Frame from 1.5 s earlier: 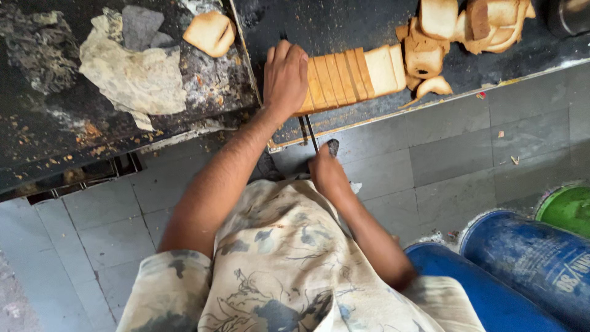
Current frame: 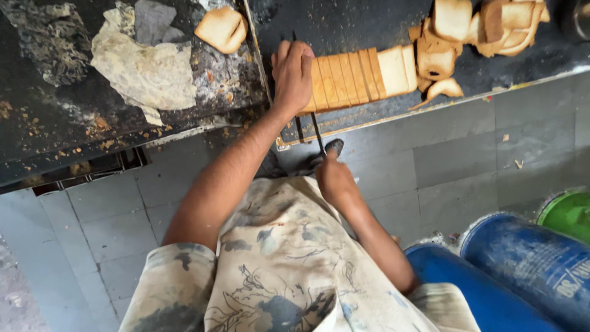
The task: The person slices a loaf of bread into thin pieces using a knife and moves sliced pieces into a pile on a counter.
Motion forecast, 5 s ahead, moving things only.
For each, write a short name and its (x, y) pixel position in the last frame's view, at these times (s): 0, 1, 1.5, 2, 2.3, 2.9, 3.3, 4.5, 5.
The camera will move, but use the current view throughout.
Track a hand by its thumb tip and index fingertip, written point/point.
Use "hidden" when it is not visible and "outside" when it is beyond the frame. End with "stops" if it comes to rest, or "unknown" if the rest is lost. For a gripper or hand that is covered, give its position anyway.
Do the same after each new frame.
long bread knife: (313, 115) (305, 89) (310, 102) (313, 108) (302, 77) (305, 120) (303, 86) outside outside
sliced bread loaf: (347, 79) (346, 75) (349, 73) (352, 75) (353, 75) (354, 73) (360, 71) (343, 75) (346, 74)
bread end slice: hidden hidden hidden hidden hidden hidden (293, 84) (250, 85) (250, 85)
left hand: (306, 56)/(309, 58) (288, 52)/(291, 58) (291, 53)/(291, 57) (294, 58)/(292, 59) (296, 59)/(292, 59) (303, 58)/(302, 57) (281, 60)/(276, 52) (311, 86)/(283, 69) (316, 89)/(291, 66)
right hand: (321, 166)/(329, 159) (313, 141)/(324, 139) (323, 172)/(333, 166) (324, 176)/(334, 172) (314, 144)/(320, 138) (315, 162)/(321, 157) (315, 147)/(323, 142) (379, 80)/(414, 53) (385, 78)/(396, 62)

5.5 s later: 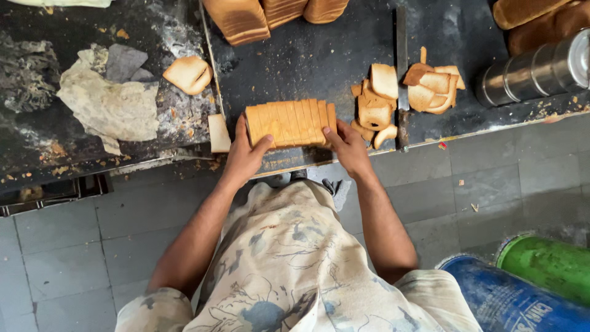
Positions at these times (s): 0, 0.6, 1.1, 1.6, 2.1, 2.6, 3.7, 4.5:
long bread knife: (402, 79) (402, 79) (402, 79) (402, 79) (402, 79) (402, 79) (402, 79) (369, 60)
sliced bread loaf: (290, 124) (295, 123) (300, 102) outside outside outside outside hidden
golden bread loaf: (529, 10) (529, 10) (529, 10) (529, 10) (529, 10) outside (271, 96) (253, 115)
left hand: (268, 137)/(244, 113) (262, 140)/(247, 118) (296, 140)/(277, 101) (399, 6)/outside outside (401, 21)/outside (246, 112)/(232, 94) (295, 104)/(278, 88)
right hand: (327, 130)/(324, 122) (333, 135)/(337, 124) (338, 121)/(337, 108) outside outside outside (299, 132)/(311, 103) (381, 110)/(387, 101)

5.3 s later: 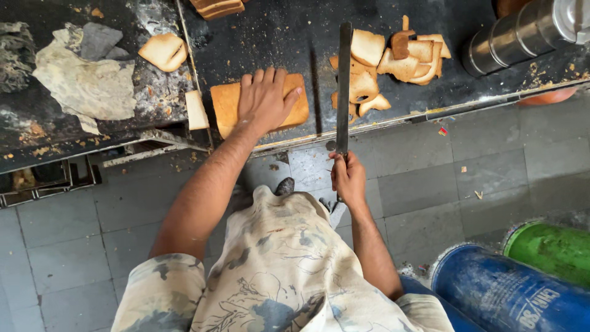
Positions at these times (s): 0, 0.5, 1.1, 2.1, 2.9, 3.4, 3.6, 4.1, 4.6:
long bread knife: (343, 101) (343, 111) (390, 103) (394, 106) (332, 92) (318, 88) (318, 92) (313, 80) (312, 90)
golden bread loaf: (260, 104) (260, 106) (224, 63) (224, 63) (279, 104) stops
left hand: (299, 91)/(284, 75) (299, 92)/(285, 77) (379, 117)/(389, 85) (377, 111)/(388, 78) (309, 75)/(305, 74) (311, 76)/(308, 72) (310, 76)/(306, 73) (310, 78)/(306, 75) (316, 77)/(308, 73)
right hand: (338, 155)/(331, 158) (338, 163)/(333, 168) (353, 161)/(348, 163) (351, 160)/(349, 163) (338, 143)/(342, 145) (329, 148)/(335, 146) (328, 152)/(334, 151) (322, 141)/(328, 138) (323, 148)/(327, 144)

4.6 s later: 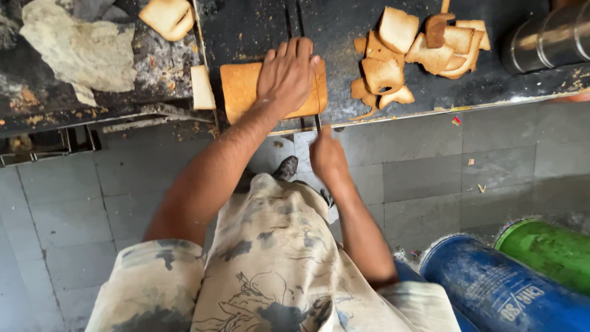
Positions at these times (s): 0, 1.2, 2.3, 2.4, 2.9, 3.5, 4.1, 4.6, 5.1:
long bread knife: (312, 74) (316, 75) (301, 61) (306, 107) (314, 70) (308, 86) (295, 65) (314, 68) (312, 109)
golden bread loaf: (274, 89) (281, 85) (283, 87) (284, 87) (285, 84) (283, 87) (285, 85) (289, 86) (291, 86)
left hand: (315, 60)/(307, 54) (304, 58)/(302, 55) (317, 59)/(311, 55) (317, 59)/(312, 55) (297, 54)/(295, 51) (301, 57)/(297, 56) (306, 59)/(303, 52) (300, 63)/(299, 52) (297, 60)/(293, 58)
right hand: (318, 139)/(323, 135) (320, 139)/(330, 138) (309, 135)/(315, 130) (312, 161)/(319, 156) (321, 140)/(329, 138) (311, 151)/(321, 146) (303, 141)/(310, 134) (317, 136)/(326, 133) (318, 178)/(328, 172)

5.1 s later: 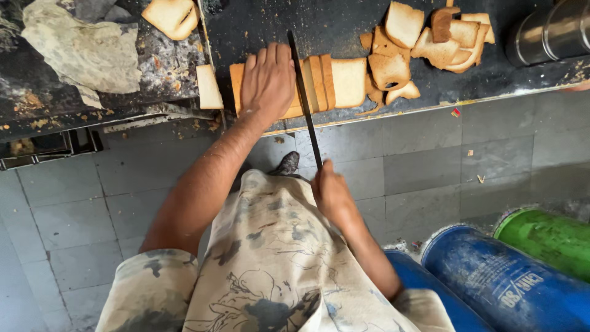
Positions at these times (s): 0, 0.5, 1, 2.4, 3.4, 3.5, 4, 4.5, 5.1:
long bread knife: (306, 109) (302, 112) (290, 88) (288, 74) (301, 113) (294, 88) (284, 72) (289, 71) (298, 117)
golden bread loaf: (284, 87) (284, 86) (287, 88) (295, 87) (297, 87) (298, 87) stops
right hand: (314, 177)/(324, 172) (309, 170)/(316, 162) (297, 154)/(305, 148) (294, 141)/(303, 134) (311, 180)/(319, 177) (303, 157)/(311, 152) (292, 142)/(299, 134) (296, 136)/(303, 131) (304, 185)/(313, 181)

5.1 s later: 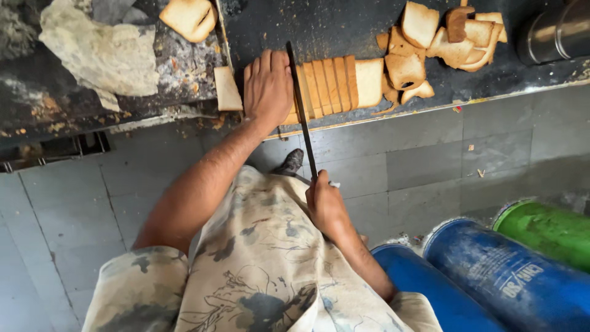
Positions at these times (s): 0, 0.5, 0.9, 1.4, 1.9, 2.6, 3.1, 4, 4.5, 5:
long bread knife: (302, 118) (302, 124) (296, 130) (292, 86) (288, 72) (294, 127) (289, 84) (281, 78) (283, 73) (291, 114)
golden bread loaf: (306, 89) (307, 90) (307, 91) (313, 91) (314, 90) (315, 90) (318, 91) stops
left hand: (288, 70)/(287, 62) (296, 70)/(296, 65) (296, 71)/(296, 67) (279, 68)/(277, 64) (282, 67)/(281, 65) (294, 66)/(292, 63) (276, 69)/(274, 51) (287, 63)/(288, 64) (280, 59)/(279, 60) (272, 56)/(269, 62)
right hand: (310, 186)/(319, 182) (310, 182)/(317, 176) (305, 180)/(312, 174) (300, 150)/(310, 147) (297, 147)/(305, 143) (302, 175)/(307, 172) (295, 147)/(306, 143) (288, 145)/(298, 133) (295, 143)/(303, 140) (299, 182)/(309, 174)

